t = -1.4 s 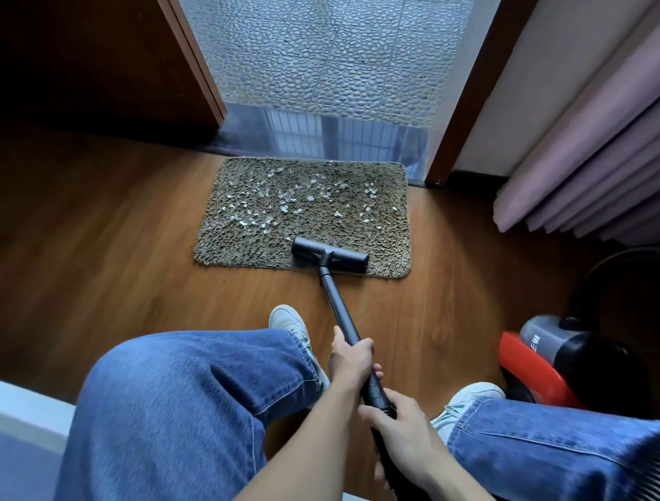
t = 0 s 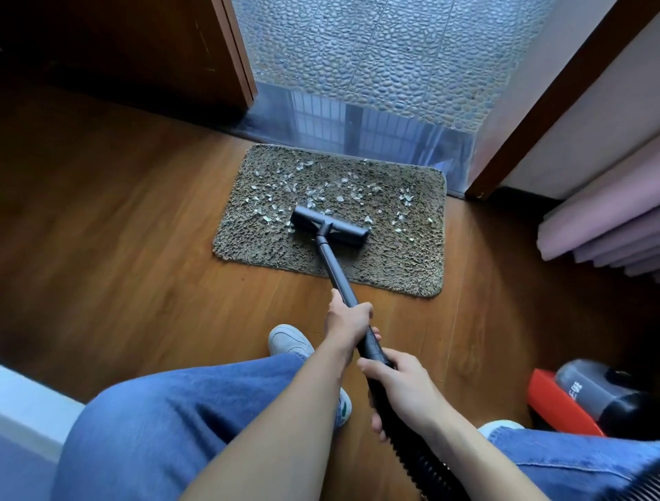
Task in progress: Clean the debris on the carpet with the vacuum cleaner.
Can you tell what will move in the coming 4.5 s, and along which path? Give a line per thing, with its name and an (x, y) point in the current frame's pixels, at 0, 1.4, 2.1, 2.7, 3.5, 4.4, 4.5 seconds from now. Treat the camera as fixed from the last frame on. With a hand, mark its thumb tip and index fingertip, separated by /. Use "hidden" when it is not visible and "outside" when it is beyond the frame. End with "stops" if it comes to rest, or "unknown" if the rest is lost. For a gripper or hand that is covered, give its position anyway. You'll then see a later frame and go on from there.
black vacuum wand with floor nozzle and hose: (340, 281) (388, 261) (406, 304) (425, 259) (431, 245) (448, 283) (450, 278)
left hand: (367, 318)/(338, 291) (404, 293)/(384, 265) (428, 355)/(400, 322) (438, 296)/(414, 271) (440, 282)/(432, 272) (458, 325)/(447, 308) (460, 317)/(447, 300)
right hand: (361, 366)/(364, 377) (389, 329)/(390, 333) (413, 416)/(420, 378) (431, 342)/(431, 341) (434, 318)/(433, 317) (447, 379)/(445, 372) (448, 367)/(448, 361)

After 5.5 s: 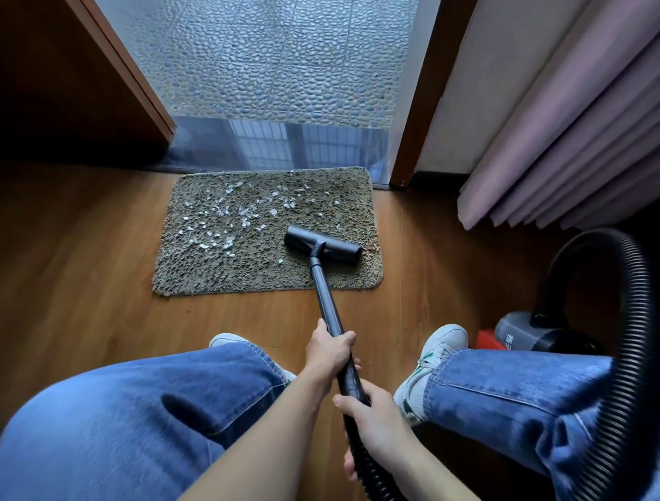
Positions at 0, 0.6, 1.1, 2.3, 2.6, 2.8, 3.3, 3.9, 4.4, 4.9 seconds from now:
black vacuum wand with floor nozzle and hose: (327, 306) (337, 259) (341, 269) (337, 225) (335, 254) (329, 279) (284, 336) (273, 307) (230, 317) (213, 295)
left hand: (350, 340)/(340, 333) (354, 291)/(339, 278) (360, 310)/(355, 304) (350, 255)/(343, 248) (352, 287)/(344, 282) (350, 316)/(343, 311) (319, 373)/(302, 360) (307, 343)/(277, 329) (275, 349)/(245, 337) (253, 321)/(225, 313)
right hand: (336, 396)/(337, 391) (338, 331)/(342, 327) (350, 349)/(347, 349) (335, 279)/(335, 286) (338, 319)/(336, 326) (338, 355)/(337, 364) (313, 438)/(313, 446) (301, 399)/(298, 405) (270, 403)/(268, 406) (243, 366)/(242, 373)

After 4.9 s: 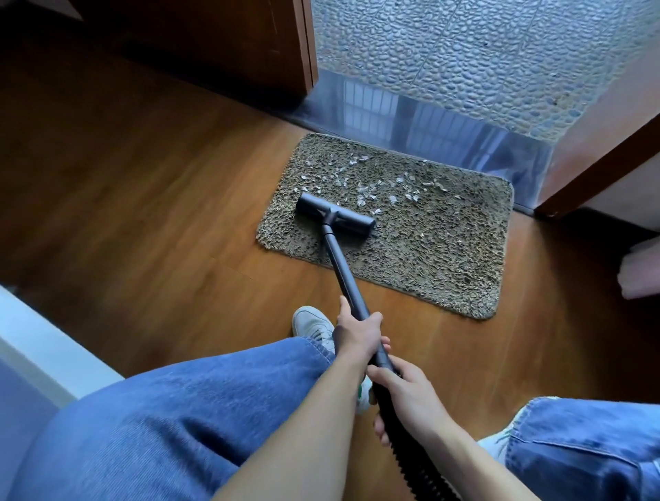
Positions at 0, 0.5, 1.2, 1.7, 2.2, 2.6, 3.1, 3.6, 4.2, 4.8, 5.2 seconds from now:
black vacuum wand with floor nozzle and hose: (346, 278) (354, 251) (351, 310) (347, 289) (375, 282) (374, 312) (344, 288) (337, 259) (383, 313) (397, 267) (399, 252)
left hand: (376, 320)/(342, 296) (380, 287)/(347, 265) (386, 357)/(351, 330) (380, 333)/(344, 308) (403, 330)/(370, 303) (404, 362)/(367, 335) (376, 329)/(341, 306) (364, 297)/(331, 275) (416, 374)/(375, 341) (431, 317)/(395, 293) (425, 301)/(396, 274)
right hand: (369, 371)/(365, 377) (374, 327)/(369, 334) (390, 425)/(385, 429) (381, 388)/(374, 392) (397, 385)/(391, 386) (405, 432)/(400, 436) (378, 382)/(373, 386) (359, 337)/(356, 344) (415, 462)/(411, 437) (415, 366)/(418, 376) (415, 336)/(416, 347)

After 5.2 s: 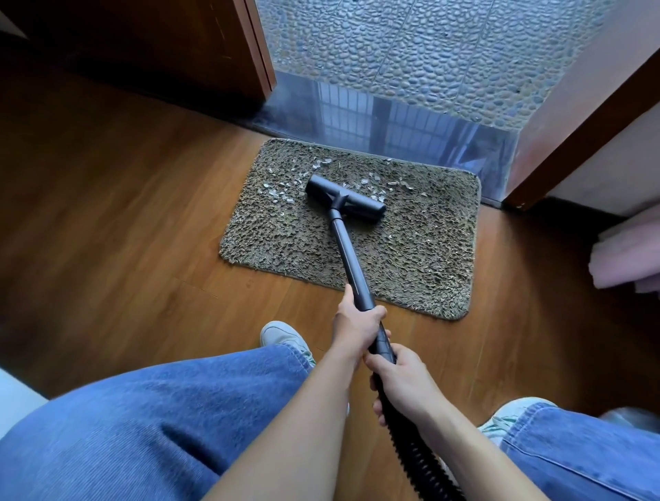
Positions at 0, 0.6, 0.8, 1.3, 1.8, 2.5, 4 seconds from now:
black vacuum wand with floor nozzle and hose: (352, 264) (348, 313) (346, 300) (344, 236) (345, 263) (375, 273) (351, 295)
left hand: (383, 314)/(355, 285) (383, 372)/(348, 337) (378, 349)/(347, 323) (365, 277)/(340, 257) (372, 308)/(345, 286) (405, 333)/(377, 304) (381, 349)/(378, 349)
right hand: (367, 357)/(371, 368) (375, 441)/(378, 446) (373, 415)/(377, 424) (355, 314)/(361, 326) (358, 352)/(362, 363) (391, 382)/(396, 399) (374, 406)/(375, 427)

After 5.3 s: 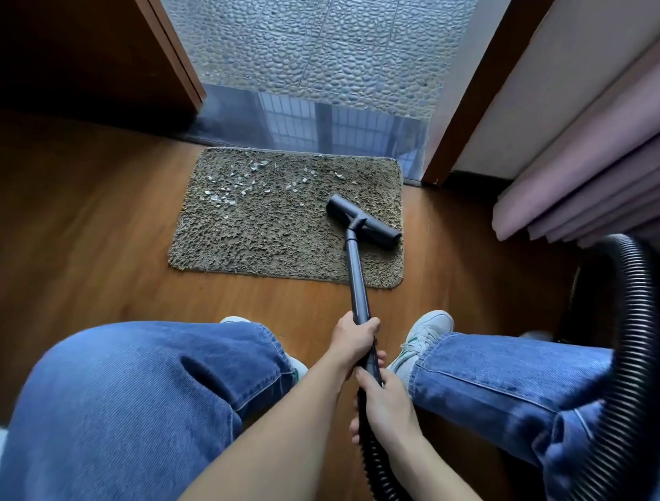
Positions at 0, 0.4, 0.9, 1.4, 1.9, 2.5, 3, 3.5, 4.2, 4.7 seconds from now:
black vacuum wand with floor nozzle and hose: (358, 283) (360, 269) (308, 305) (335, 269) (313, 289) (299, 263) (300, 210) (295, 236) (303, 208) (301, 235)
left hand: (375, 324)/(370, 327) (374, 310)/(371, 313) (331, 342)/(327, 347) (352, 312)/(349, 315) (333, 331)/(329, 334) (322, 303)/(319, 306) (318, 242)/(314, 243) (318, 277)/(313, 279) (321, 242)/(317, 241) (325, 279)/(325, 280)
right hand: (359, 370)/(357, 385) (355, 351)/(354, 367) (315, 396)/(315, 414) (335, 351)/(335, 366) (315, 377)/(315, 391) (310, 341)/(311, 354) (304, 267)/(303, 283) (294, 303)/(299, 321) (303, 264)/(302, 277) (309, 309)/(313, 326)

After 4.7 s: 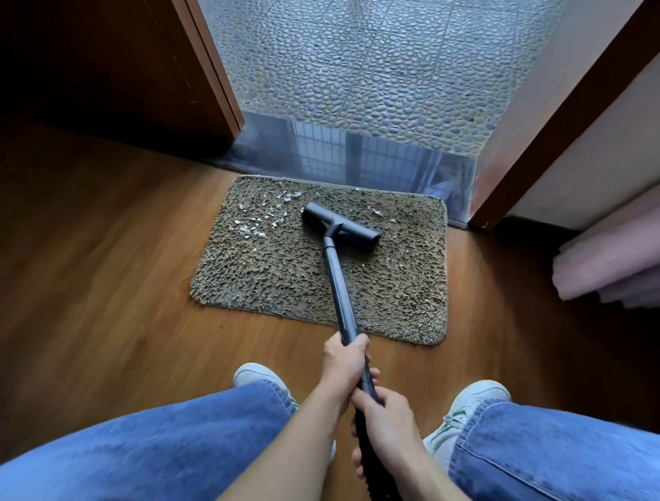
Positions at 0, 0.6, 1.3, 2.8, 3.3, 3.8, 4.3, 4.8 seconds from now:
black vacuum wand with floor nozzle and hose: (340, 291) (373, 281) (397, 283) (417, 339) (346, 381) (374, 338) (362, 379) (363, 377)
left hand: (364, 345)/(364, 346) (394, 332)/(389, 336) (416, 332)/(409, 335) (425, 396)/(418, 400) (368, 433)/(363, 438) (393, 389)/(382, 391) (378, 435)/(364, 432) (382, 433)/(368, 430)
right hand: (348, 392)/(352, 417) (379, 376)/(379, 400) (396, 372)/(394, 393) (409, 452)/(400, 474) outside (379, 451)/(372, 474) outside outside

